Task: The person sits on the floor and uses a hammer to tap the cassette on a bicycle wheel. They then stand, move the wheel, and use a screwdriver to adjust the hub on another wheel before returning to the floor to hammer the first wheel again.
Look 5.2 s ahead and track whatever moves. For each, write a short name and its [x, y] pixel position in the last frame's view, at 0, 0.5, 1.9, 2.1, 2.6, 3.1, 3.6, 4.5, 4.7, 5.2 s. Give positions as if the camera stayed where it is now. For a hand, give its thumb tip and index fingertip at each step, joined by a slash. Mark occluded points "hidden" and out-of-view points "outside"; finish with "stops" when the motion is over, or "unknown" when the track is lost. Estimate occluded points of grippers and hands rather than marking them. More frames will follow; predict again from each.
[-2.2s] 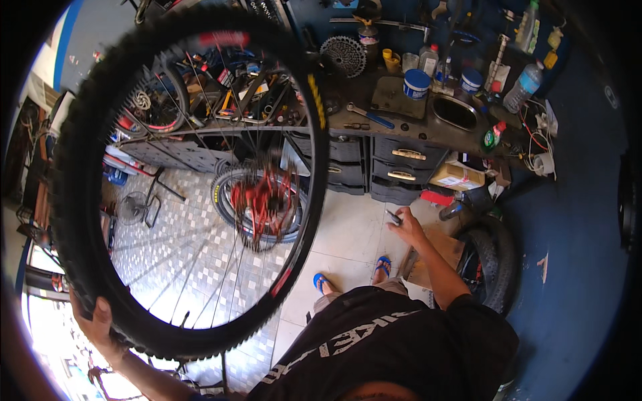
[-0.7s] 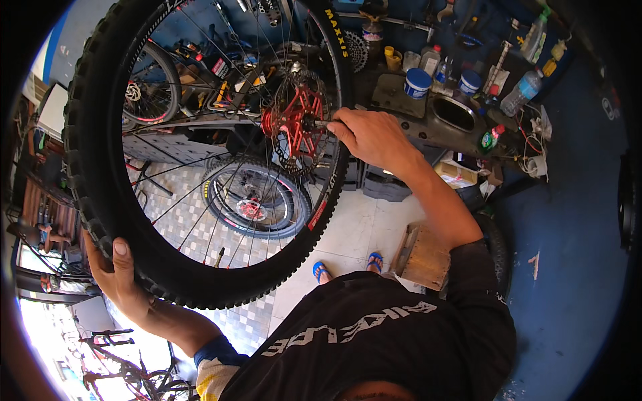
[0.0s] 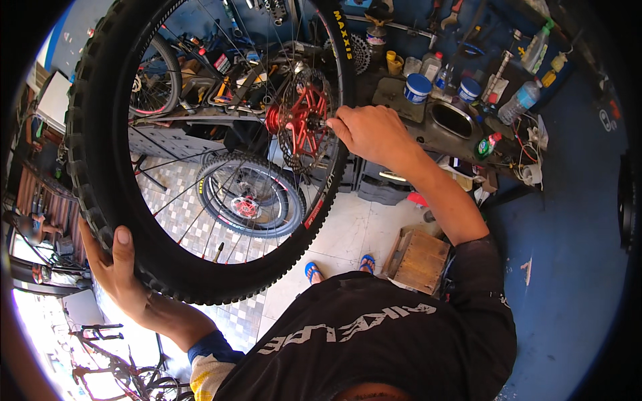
bicycle wheel with red hub and Maxxis tire: [226, 130] [225, 133] [227, 128] [232, 127] [228, 129] [227, 129] [238, 126] [230, 129] stops
short dark metal puller tool: [325, 123] [332, 120] [346, 128] [345, 126] [351, 128] [349, 126] [344, 127] [348, 128] [350, 130] [343, 130]
left hand: [115, 225]/[91, 209] [116, 223]/[88, 206] [81, 205]/[121, 121] [125, 144]/[191, 88] [140, 122]/[217, 81] [159, 95]/[217, 97] [160, 98]/[211, 102] [167, 95]/[222, 100] [170, 93]/[224, 100] [169, 91]/[228, 101]
right hand: [332, 124]/[347, 125] [332, 127]/[347, 120] [347, 135]/[359, 118] [348, 133]/[358, 114] [348, 137]/[360, 118] [349, 136]/[359, 118] [343, 136]/[355, 119] [349, 137]/[362, 126] [352, 139]/[360, 128] [343, 139]/[351, 124]

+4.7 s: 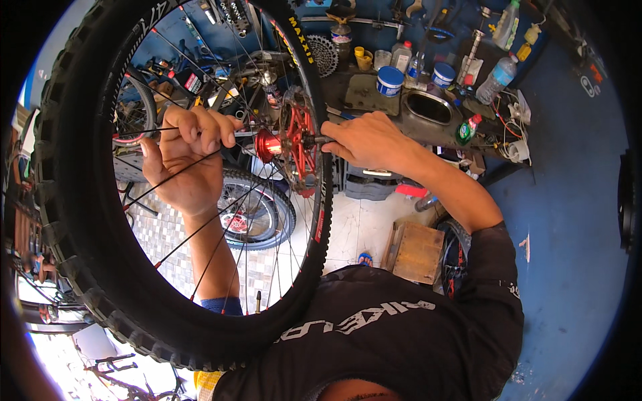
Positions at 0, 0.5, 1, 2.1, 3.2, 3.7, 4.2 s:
bicycle wheel with red hub and Maxxis tire: [201, 162] [201, 162] [197, 168] [199, 170] [497, 122] [315, 134] [203, 173]
short dark metal puller tool: [324, 139] [317, 140] [432, 92] [398, 134] hidden hidden hidden
black freehub body: hidden hidden hidden hidden [391, 161] [407, 200] [293, 165]
left hand: [134, 141]/[188, 138] [133, 139]/[192, 138] [118, 147]/[156, 149] [92, 186]/[82, 158] unknown
right hand: [327, 148]/[334, 135] [317, 150]/[324, 133] [428, 104]/[438, 106] [403, 137]/[404, 131] [429, 215]/[402, 199] [405, 209]/[375, 213] [335, 194]/[316, 212]

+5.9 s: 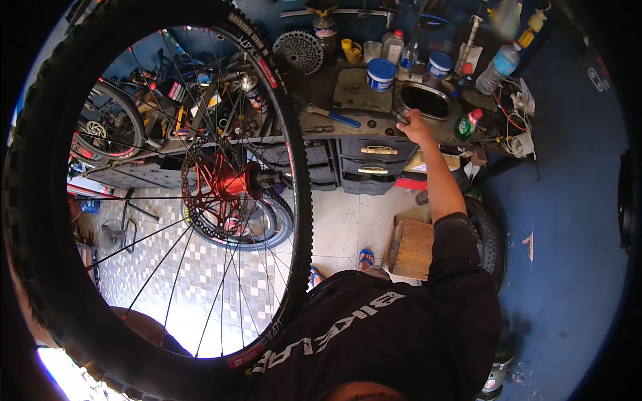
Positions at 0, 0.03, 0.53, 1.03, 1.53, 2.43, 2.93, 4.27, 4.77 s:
bicycle wheel with red hub and Maxxis tire: [173, 195] [173, 196] [174, 194] [172, 194] [156, 209] [127, 282] [145, 256] hidden hidden
short dark metal puller tool: [400, 117] [401, 118] [397, 115] [398, 114] [355, 47] hidden hidden [82, 168] [438, 157]
black freehub body: [264, 178] [264, 179] [265, 176] [264, 175] [247, 182] [176, 251] [203, 215] hidden hidden
left hand: [113, 275]/[70, 204] [113, 275]/[70, 204] [115, 278]/[71, 207] [115, 279]/[70, 208] [104, 284]/[47, 187] unknown
right hand: [396, 118]/[406, 114] [395, 118]/[406, 114] [390, 117]/[400, 114] [390, 111]/[400, 121] [365, 58]/[353, 52] unknown

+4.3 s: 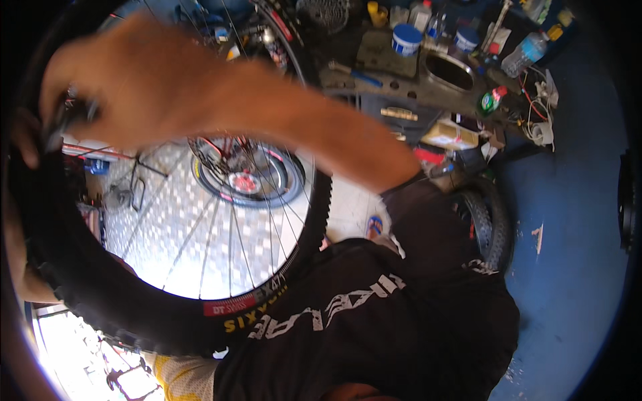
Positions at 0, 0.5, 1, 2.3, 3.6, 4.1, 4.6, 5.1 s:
bicycle wheel with red hub and Maxxis tire: hidden hidden [166, 179] [164, 179] [162, 186] [173, 177] [183, 175] [163, 187]
short dark metal puller tool: [68, 112] [457, 125] [370, 145] [283, 130] [281, 132] [289, 129] [297, 140] [287, 145]
black freehub body: hidden hidden [264, 134] [250, 142] [250, 143] [259, 139] [273, 143] [228, 163]
right hand: [56, 164]/[65, 120] [441, 117]/[443, 119] [367, 149]/[367, 140] [297, 133]/[309, 118] [295, 139]/[310, 124] [299, 137]/[314, 120] [303, 148]/[315, 135] [291, 155]/[312, 143]

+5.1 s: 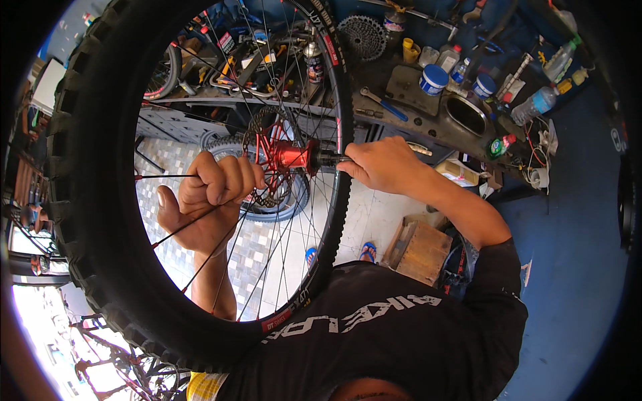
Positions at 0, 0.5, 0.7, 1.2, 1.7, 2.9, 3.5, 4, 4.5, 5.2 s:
bicycle wheel with red hub and Maxxis tire: [221, 165] [210, 161] [212, 158] [233, 173] [254, 164] [304, 272] [279, 270] [287, 257] [305, 255] [298, 225]
short dark metal puller tool: [339, 158] [332, 157] [391, 169] [507, 159] [463, 143] hidden hidden hidden [443, 133] [454, 141]
small black hub end cap: hidden hidden hidden hidden hidden [332, 221] [332, 221] [343, 239] [433, 132] [446, 130]
black freehub body: [325, 157] [317, 150] [309, 149] [315, 161] [330, 155] hidden [293, 277] [296, 263] [307, 262] [356, 254]
left hand: [151, 188]/[212, 201] [150, 183]/[198, 199] [141, 177]/[185, 192] [141, 176]/[184, 189] [131, 180]/[174, 185] [286, 288]/[294, 279] [254, 298]/[232, 297] [264, 279]/[241, 275] [297, 262]/[289, 242] [233, 374]/[113, 324]
right hand: [343, 168]/[361, 162] [338, 168]/[358, 160] [397, 168]/[411, 165] [500, 160]/[503, 156] [460, 146]/[461, 138] [397, 210]/[394, 205] [344, 236]/[342, 230] [343, 242]/[344, 241] [436, 137]/[441, 129] [396, 171]/[397, 181]

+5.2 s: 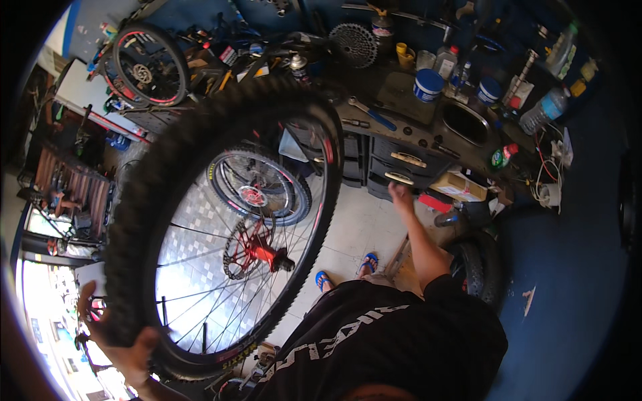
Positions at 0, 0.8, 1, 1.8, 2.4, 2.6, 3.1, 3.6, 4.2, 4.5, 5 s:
bicycle wheel with red hub and Maxxis tire: [231, 231] [197, 179] [190, 185] [177, 189] [184, 187] [185, 187] [187, 185] [191, 181] [197, 166] [199, 160] [183, 183]
black freehub body: [285, 264] [270, 160] [267, 164] [276, 163] [320, 162] [319, 163] [323, 164] [374, 137] [424, 116] [426, 117] [407, 118]
left hand: [151, 330]/[91, 279] [57, 268]/[51, 197] [58, 274]/[58, 211] [134, 189]/[174, 214] [137, 192]/[173, 215] stops
right hand: [386, 183]/[389, 193] [336, 181]/[332, 189] [307, 173]/[318, 147] [292, 171]/[297, 150] [358, 163]/[331, 146] [359, 165]/[328, 146] [357, 171]/[335, 141] [378, 145]/[375, 129] [423, 123]/[428, 110] [423, 123]/[429, 108] [347, 165]/[347, 150]

